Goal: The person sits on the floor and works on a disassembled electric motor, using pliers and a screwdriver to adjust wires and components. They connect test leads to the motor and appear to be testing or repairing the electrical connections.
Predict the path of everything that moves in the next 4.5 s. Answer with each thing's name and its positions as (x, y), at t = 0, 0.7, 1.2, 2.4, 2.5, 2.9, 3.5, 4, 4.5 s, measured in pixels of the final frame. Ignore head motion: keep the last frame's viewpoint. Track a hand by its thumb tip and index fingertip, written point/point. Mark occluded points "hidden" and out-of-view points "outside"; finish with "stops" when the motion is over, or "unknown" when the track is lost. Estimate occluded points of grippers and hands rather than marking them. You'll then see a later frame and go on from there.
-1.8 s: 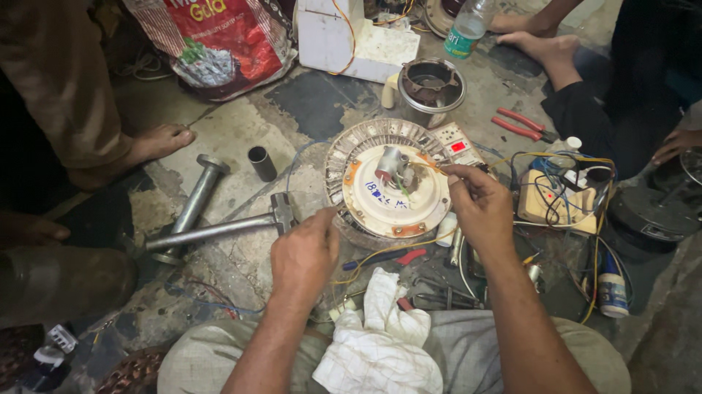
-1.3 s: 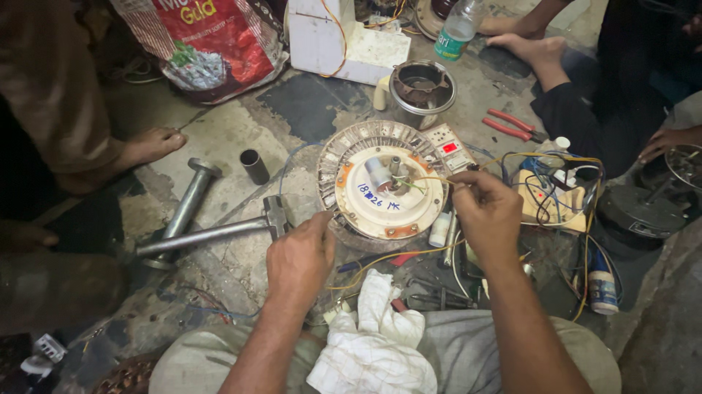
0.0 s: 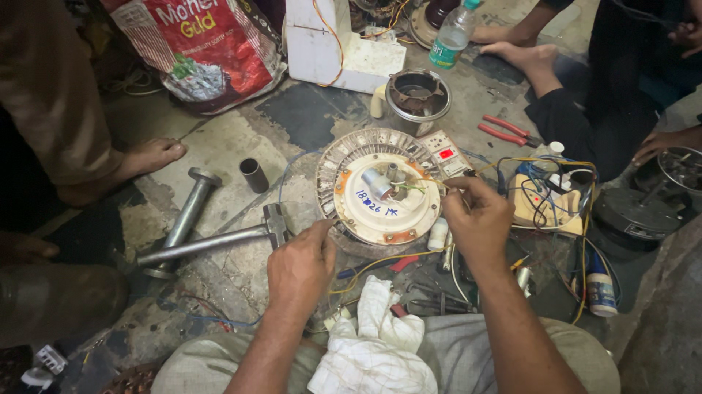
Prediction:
yellow test lead: (393, 257) (346, 265) (294, 244) (307, 216) stops
blue test lead: (281, 190) (309, 261) (264, 205) (282, 188) stops
white cloth rag: (373, 350) (373, 350) (373, 350) (373, 350) (373, 350) (384, 392) outside (376, 350) (376, 350)
yellow tester screwdriver: hidden hidden hidden hidden hidden (367, 295) (402, 280) (430, 268) (425, 224)
left hand: (328, 238)/(328, 224) (339, 271)/(348, 266) (288, 227)/(295, 231) (282, 231)/(257, 214) (284, 227)/(254, 204) (388, 366)/(377, 307) (406, 352)/(395, 305) (358, 192)/(354, 169) (348, 182)/(358, 166)
right hand: (454, 191)/(450, 181) (356, 290)/(361, 278) (447, 228)/(455, 208) (482, 209)/(497, 215) (487, 230)/(501, 226) outside/(375, 344) (379, 292)/(364, 281) (434, 274)/(427, 276) (407, 224)/(405, 212)

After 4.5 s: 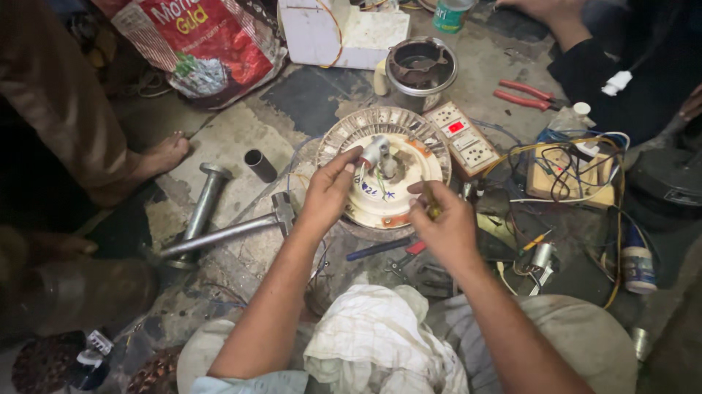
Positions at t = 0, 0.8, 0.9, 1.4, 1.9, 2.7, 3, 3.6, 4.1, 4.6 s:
yellow tester screwdriver: (431, 204) (412, 179) (414, 178) (421, 187) (431, 184) (442, 200) (445, 213) (427, 205) (418, 203) (417, 202)
left hand: (351, 166)/(361, 148) (390, 192)/(393, 178) (390, 192)/(392, 179) (388, 188)/(387, 178) stops
right hand: (414, 205)/(411, 193) (406, 183)/(410, 180) (407, 184)/(410, 192) (412, 189)/(417, 176) (411, 182)/(413, 175) (438, 191)/(444, 164) (453, 222)/(449, 207) (436, 219)/(435, 206) (427, 214)/(420, 203) (424, 210)/(421, 199)

